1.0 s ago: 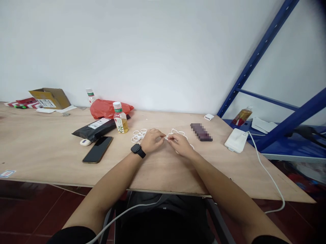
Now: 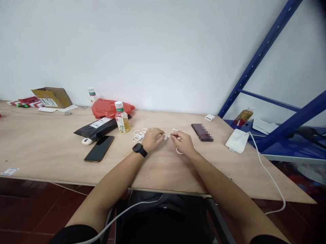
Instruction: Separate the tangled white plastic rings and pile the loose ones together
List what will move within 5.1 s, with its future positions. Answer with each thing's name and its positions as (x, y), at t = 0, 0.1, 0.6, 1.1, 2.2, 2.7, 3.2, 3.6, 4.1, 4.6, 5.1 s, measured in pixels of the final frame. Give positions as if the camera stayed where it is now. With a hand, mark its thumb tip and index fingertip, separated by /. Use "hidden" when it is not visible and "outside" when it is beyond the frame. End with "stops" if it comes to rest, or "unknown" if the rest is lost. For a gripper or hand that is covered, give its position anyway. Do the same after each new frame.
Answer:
white plastic ring: hidden (171, 135) (170, 138) (167, 141) (164, 135) (164, 135) (163, 134) (167, 139) (168, 139) (154, 137) hidden
left hand: (163, 135)/(165, 135) (159, 133)/(161, 132) (160, 136)/(161, 133) (166, 137)/(167, 135) (160, 133)/(161, 131) (162, 131)/(163, 130) (164, 133)/(164, 131) (168, 137)/(167, 137) (168, 136)/(167, 137) (157, 133)/(157, 130) (167, 137)/(167, 138)
right hand: (172, 135)/(169, 135) (175, 134)/(172, 133) (172, 141)/(171, 141) (168, 137)/(167, 138) (170, 138)/(171, 139) (171, 134)/(170, 138) (171, 140)/(170, 138) (169, 137)/(166, 136) (170, 136)/(168, 137) (168, 142)/(167, 143) (168, 137)/(166, 136)

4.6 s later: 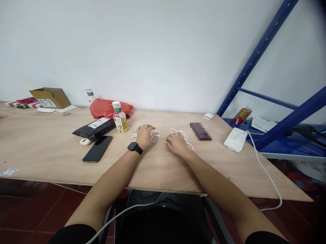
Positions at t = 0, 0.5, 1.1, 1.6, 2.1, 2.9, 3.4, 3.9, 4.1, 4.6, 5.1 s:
white plastic ring: (167, 142) (166, 136) (164, 135) (152, 134) hidden hidden hidden hidden hidden hidden hidden
white plastic ring: hidden hidden hidden (173, 131) (163, 135) (166, 137) (165, 138) (154, 132) hidden hidden hidden
white plastic ring: hidden hidden hidden hidden hidden hidden hidden (180, 133) (179, 133) (177, 129) (166, 135)
left hand: (155, 132)/(156, 130) (165, 137)/(165, 137) (164, 136)/(165, 136) (152, 131)/(153, 132) (160, 131)/(161, 131) (165, 135)/(167, 135) (165, 134)/(164, 136) (156, 130)/(157, 129) (157, 131)/(158, 130) (156, 136)/(158, 133) (165, 138)/(166, 137)
right hand: (167, 142)/(166, 142) (166, 137)/(164, 136) (167, 135)/(165, 134) (172, 128)/(175, 128) (163, 131)/(163, 131) (166, 136)/(165, 133) (166, 135)/(164, 134) (180, 133)/(179, 131) (179, 136)/(178, 135) (178, 131)/(177, 131) (167, 135)/(167, 135)

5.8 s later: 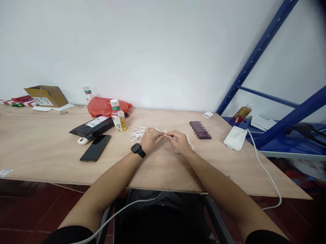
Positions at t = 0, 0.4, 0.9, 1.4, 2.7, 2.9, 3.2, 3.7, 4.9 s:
white plastic ring: hidden hidden hidden hidden (168, 137) (167, 137) (167, 137) (154, 131) hidden
white plastic ring: hidden hidden hidden hidden hidden hidden hidden (175, 143) (167, 137)
left hand: (166, 135)/(167, 136) (166, 135)/(165, 136) (166, 136)/(165, 137) (164, 134)/(164, 134) (166, 137)/(167, 136) (167, 136)/(167, 136) (166, 136)/(166, 138) (157, 130)/(157, 130) (166, 135)/(167, 134)
right hand: (166, 135)/(164, 135) (167, 135)/(163, 134) (168, 137)/(165, 137) (170, 133)/(167, 131) (170, 133)/(168, 133) (168, 134)/(166, 135) (167, 134)/(166, 135) (171, 137)/(171, 136) (168, 134)/(166, 133)

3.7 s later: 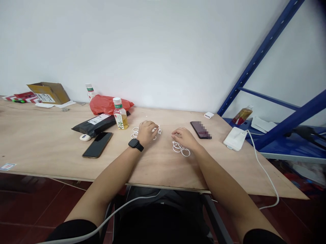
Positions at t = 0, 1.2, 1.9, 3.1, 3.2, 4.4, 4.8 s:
white plastic ring: (175, 142) (168, 136) (166, 136) (163, 137) (163, 137) hidden hidden
white plastic ring: hidden hidden hidden (183, 138) (183, 137) (166, 134) (167, 137)
left hand: (158, 129)/(159, 129) (167, 133)/(168, 133) (168, 134)/(167, 134) (164, 139)/(164, 139) (165, 141)/(165, 140) (166, 133)/(166, 132) (168, 134)/(168, 135)
right hand: (172, 136)/(171, 135) (169, 133)/(167, 132) (169, 133)/(168, 133) (184, 136)/(182, 132) (184, 136)/(182, 132) (168, 134)/(167, 131) (170, 133)/(168, 134)

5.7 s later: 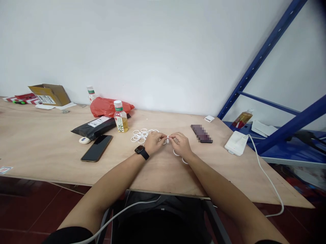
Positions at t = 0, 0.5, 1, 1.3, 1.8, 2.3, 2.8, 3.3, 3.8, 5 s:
white plastic ring: (168, 140) (157, 135) hidden hidden hidden hidden hidden hidden hidden hidden
white plastic ring: (177, 152) (177, 152) (170, 148) (167, 145) (169, 141) (169, 141) (164, 141) (163, 141) hidden hidden
white plastic ring: hidden hidden hidden hidden hidden hidden hidden (180, 144) (171, 143) (169, 138)
left hand: (167, 138)/(167, 139) (157, 132)/(158, 132) (172, 148)/(171, 145) (171, 148)/(170, 145) (169, 141)/(169, 140) (169, 139)/(171, 139) (165, 136)/(166, 136) (166, 141)/(166, 140) (172, 146)/(174, 142) (169, 140)/(171, 139)
right hand: (170, 138)/(168, 140) (181, 143)/(177, 142) (175, 146)/(174, 147) (172, 142)/(171, 143) (172, 140)/(169, 140) (171, 139)/(170, 139) (172, 136)/(171, 132) (181, 146)/(176, 144) (172, 141)/(168, 143) (172, 139)/(169, 138)

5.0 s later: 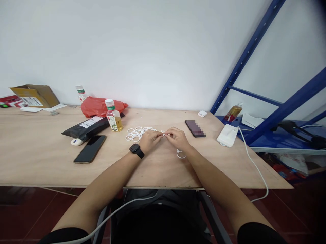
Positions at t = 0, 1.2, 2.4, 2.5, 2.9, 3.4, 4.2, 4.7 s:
white plastic ring: (180, 151) (173, 144) (162, 133) (162, 133) (156, 133) hidden hidden hidden
white plastic ring: (181, 155) (174, 146) hidden hidden (163, 131) (162, 133) (161, 136) (161, 137)
left hand: (163, 136)/(165, 135) (163, 138)/(163, 136) (162, 134)/(163, 134) (162, 135)/(162, 136) (155, 131)/(156, 130) (160, 137)/(161, 133) (161, 136)/(163, 137) (161, 135)/(162, 136)
right hand: (166, 134)/(163, 134) (174, 143)/(174, 144) (164, 134)/(161, 133) (163, 134)/(161, 134) (167, 132)/(163, 129) (165, 134)/(164, 135) (162, 135)/(162, 135) (163, 134)/(162, 137)

